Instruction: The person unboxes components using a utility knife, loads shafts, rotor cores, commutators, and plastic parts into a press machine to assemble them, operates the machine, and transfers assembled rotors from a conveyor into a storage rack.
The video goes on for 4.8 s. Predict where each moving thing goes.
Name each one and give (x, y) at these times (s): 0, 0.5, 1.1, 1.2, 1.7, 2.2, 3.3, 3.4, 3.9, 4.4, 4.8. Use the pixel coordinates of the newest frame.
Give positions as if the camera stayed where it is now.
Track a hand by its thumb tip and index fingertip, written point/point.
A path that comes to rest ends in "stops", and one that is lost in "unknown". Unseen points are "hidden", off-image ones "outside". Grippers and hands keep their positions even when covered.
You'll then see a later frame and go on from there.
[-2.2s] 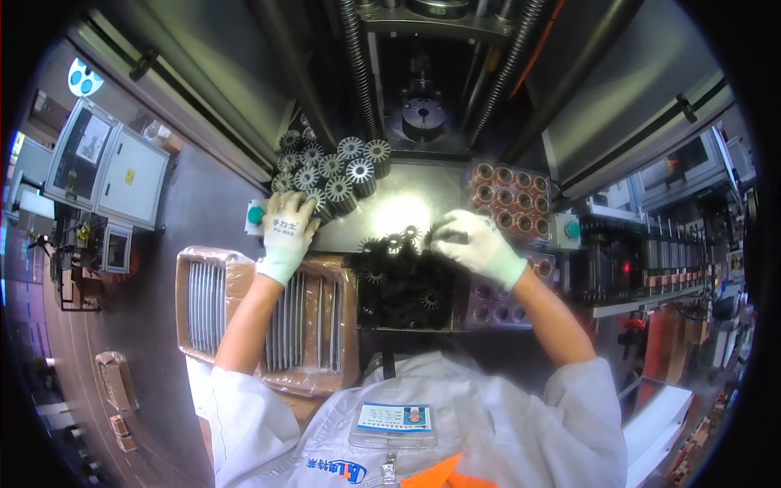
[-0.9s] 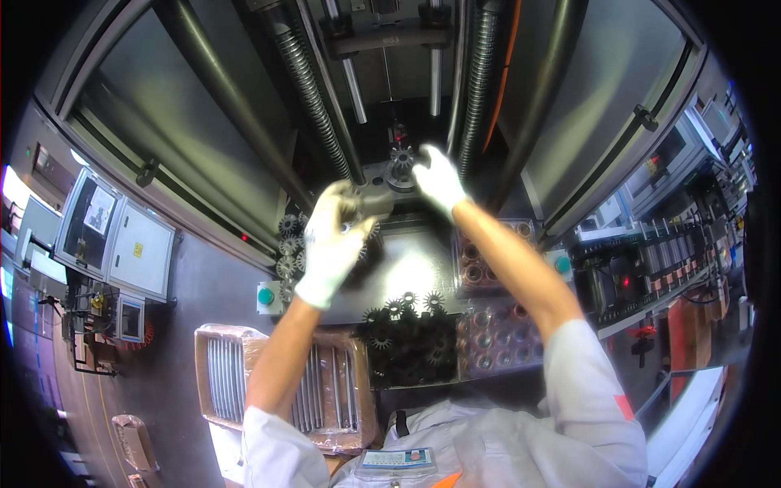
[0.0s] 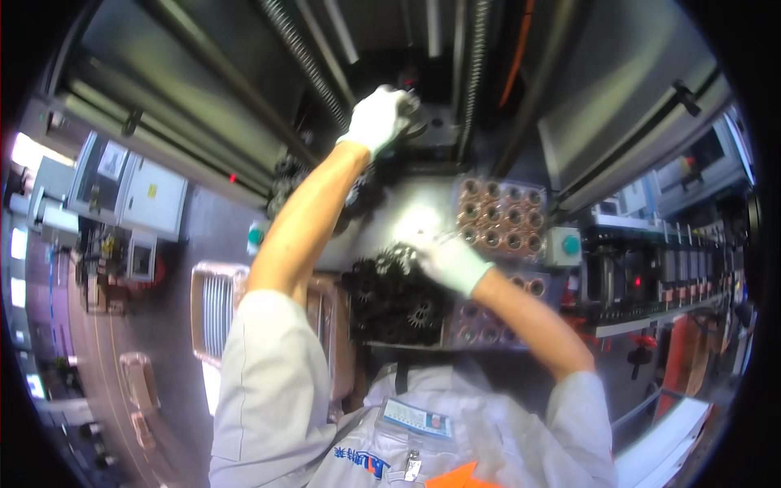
black plastic star insulator: (408, 254) (424, 186) (422, 92) (415, 97) (415, 97) (415, 97) hidden hidden hidden hidden hidden
steel shaft: hidden (319, 314) (319, 324) (305, 313) (399, 48) (394, 9) hidden hidden hidden hidden hidden
empty cardboard box with plastic liner: hidden (276, 412) (276, 412) (276, 412) hidden hidden (275, 433) (277, 425) (287, 420) (293, 416) (283, 423)
left hand: (409, 124)/(406, 107) (327, 315)/(319, 304) (324, 345)/(327, 340) (314, 336)/(317, 330) (420, 76)/(423, 75) (415, 3)/(414, 21) (290, 448)/(275, 435) (289, 453)/(275, 444) (292, 465)/(278, 459) (301, 457)/(275, 440) (302, 483)/(299, 482)
right hand: (417, 255)/(406, 243) (433, 183)/(422, 165) (428, 88)/(418, 81) (431, 96)/(418, 78) (479, 180)/(470, 154) (561, 304)/(560, 287) (554, 232)/(548, 217) (464, 296)/(450, 280) (270, 418)/(263, 413) (268, 421)/(247, 416) (265, 411)/(244, 421)

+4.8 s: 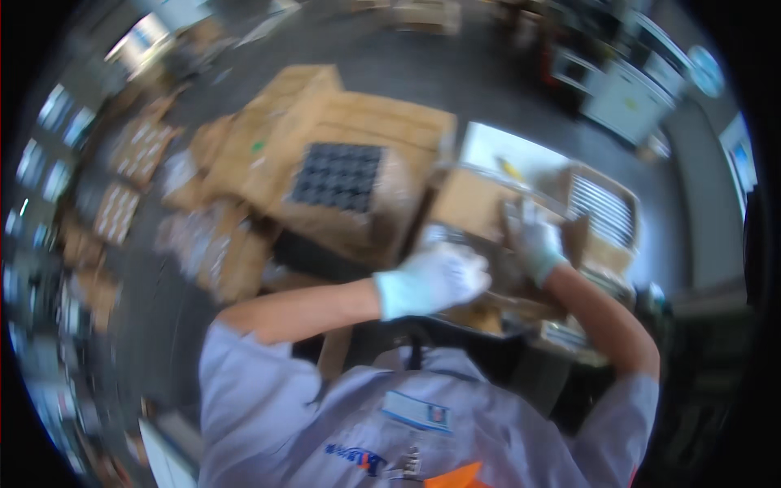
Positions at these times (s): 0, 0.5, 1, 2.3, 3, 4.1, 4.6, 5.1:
slotted steel rotor core: hidden hidden hidden hidden hidden (673, 425) outside outside
empty cardboard box with plastic liner: (494, 250) (387, 311) (246, 325) hidden hidden hidden hidden hidden
copper commutator: hidden hidden hidden outside (569, 482) (640, 386) (659, 406) (656, 405)
left hand: (464, 289)/(465, 284) (274, 326)/(247, 288) (207, 378)/(204, 355) (519, 450)/(529, 446) (559, 480)/(567, 477) (634, 382)/(632, 379) (653, 406)/(656, 402) (654, 407)/(666, 398)
right hand: (517, 236)/(508, 203) (519, 303)/(497, 264) (294, 288)/(267, 284) (494, 469)/(511, 467) outside/(527, 484) (679, 413)/(675, 428) outside outside

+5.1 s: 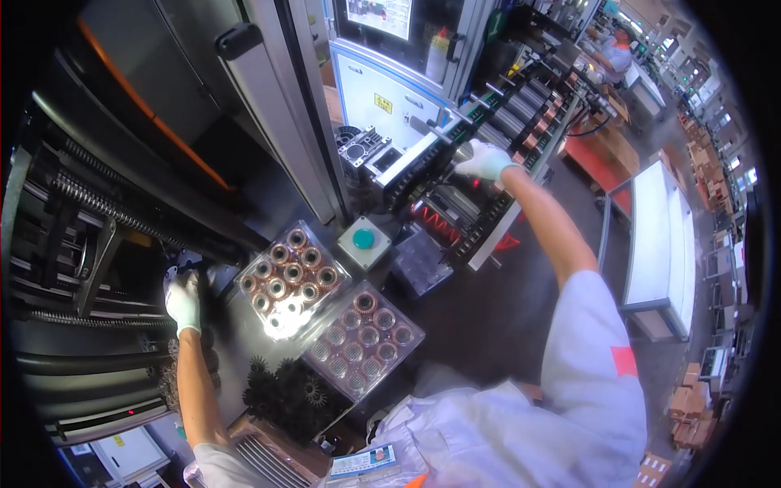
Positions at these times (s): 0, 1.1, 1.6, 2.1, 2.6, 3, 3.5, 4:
slotted steel rotor core: hidden (192, 404) (201, 381) (186, 405) (148, 328) (135, 254) (159, 268) (164, 267)
black plastic star insulator: hidden (229, 363) (216, 364) (216, 364) (216, 364) (220, 359) (210, 362) (207, 367)
black plastic star insulator: hidden hidden (268, 360) (156, 256) (167, 256) hidden hidden hidden
left hand: (190, 271)/(172, 268) (204, 398)/(190, 386) (217, 387)/(203, 378) (207, 413)/(188, 415) (163, 333)/(146, 337) (149, 264)/(135, 254) (177, 276)/(162, 263) (269, 435)/(257, 432)
right hand: (458, 170)/(474, 146) (260, 349)/(244, 351) (271, 363)/(260, 356) (162, 251)/(150, 240) (184, 258)/(180, 237) (240, 352)/(222, 338) (239, 347)/(224, 350) (225, 337)/(221, 335)

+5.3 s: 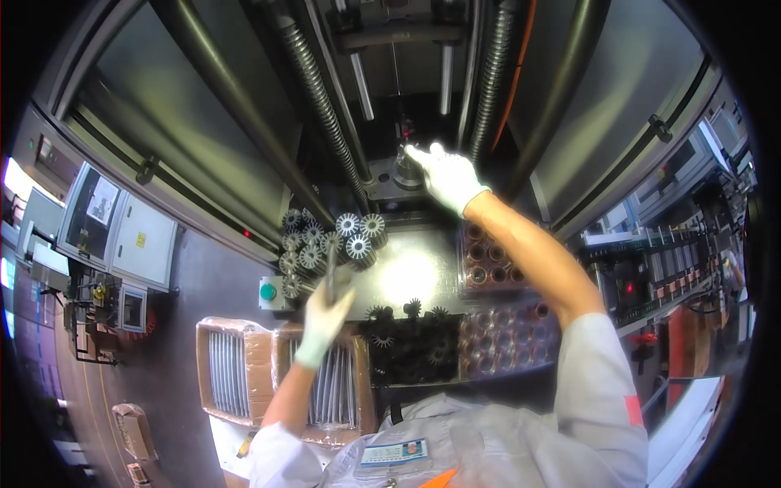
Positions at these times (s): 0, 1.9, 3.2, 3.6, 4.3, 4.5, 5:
left hand: (352, 290)/(341, 275) (399, 416)/(397, 405) outside/(349, 481) (362, 482)/(358, 470) outside stops
right hand: (429, 170)/(410, 149) (532, 264)/(521, 256) (298, 435)/(306, 436) (299, 436)/(305, 435) (375, 440)/(378, 440) (383, 443)/(390, 440) (381, 451)/(386, 451)

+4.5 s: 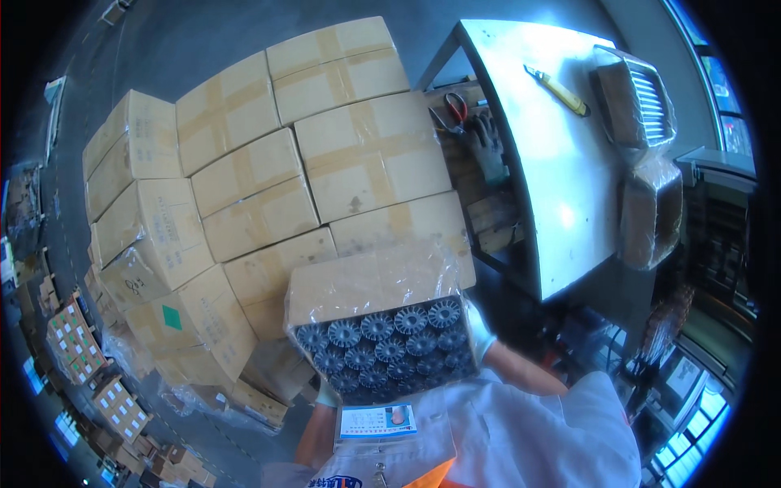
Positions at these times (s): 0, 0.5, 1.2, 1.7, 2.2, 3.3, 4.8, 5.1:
open box of rotor cores: (382, 327) (386, 330) (411, 322) (461, 353) (473, 378) (526, 359) hidden hidden
copper commutator: hidden hidden hidden hidden hidden hidden (691, 331) (724, 295)
left hand: (322, 341)/(336, 326) (318, 343)/(330, 328) (326, 321)/(333, 305) (339, 313)/(340, 289) (342, 290)/(342, 262) (323, 285)/(310, 253) (689, 334)/(693, 325) (721, 298)/(720, 289)
right hand: (452, 297)/(445, 296) (439, 303)/(425, 299) (459, 282)/(450, 274) (523, 239)/(497, 222) (576, 259)/(581, 224) (597, 348)/(607, 288) (721, 321)/(724, 311) (725, 268)/(724, 264)

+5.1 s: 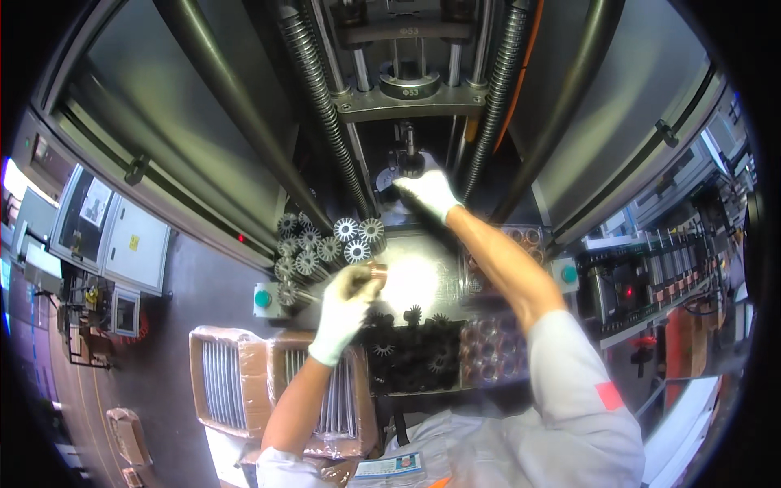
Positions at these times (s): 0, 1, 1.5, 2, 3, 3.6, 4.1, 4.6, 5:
slotted steel rotor core: (409, 165) (634, 268) hidden hidden hidden hidden hidden hidden hidden
slotted steel rotor core: (293, 294) (293, 294) (293, 294) (293, 294) (311, 292) (351, 252) (406, 137) (406, 164) (406, 164)
black plastic star insulator: hidden hidden hidden (405, 316) (450, 245) (410, 151) hidden hidden hidden
copper commutator: (375, 276) (391, 183) (397, 190) (403, 195) hidden hidden hidden hidden hidden
left hand: (381, 279)/(377, 269) (398, 186)/(387, 179) (398, 209)/(399, 187) (265, 329)/(257, 301) (308, 313)/(295, 301) (351, 264)/(330, 254) (407, 156)/(400, 137) (398, 202)/(392, 174) (334, 366)/(324, 348)
right hand: (396, 188)/(407, 166) (623, 272)/(638, 263) (523, 316)/(519, 288) (410, 317)/(403, 312) (456, 244)/(445, 226) (421, 148)/(413, 139) (443, 290)/(435, 275) (388, 329)/(368, 317) (406, 308)/(387, 302)

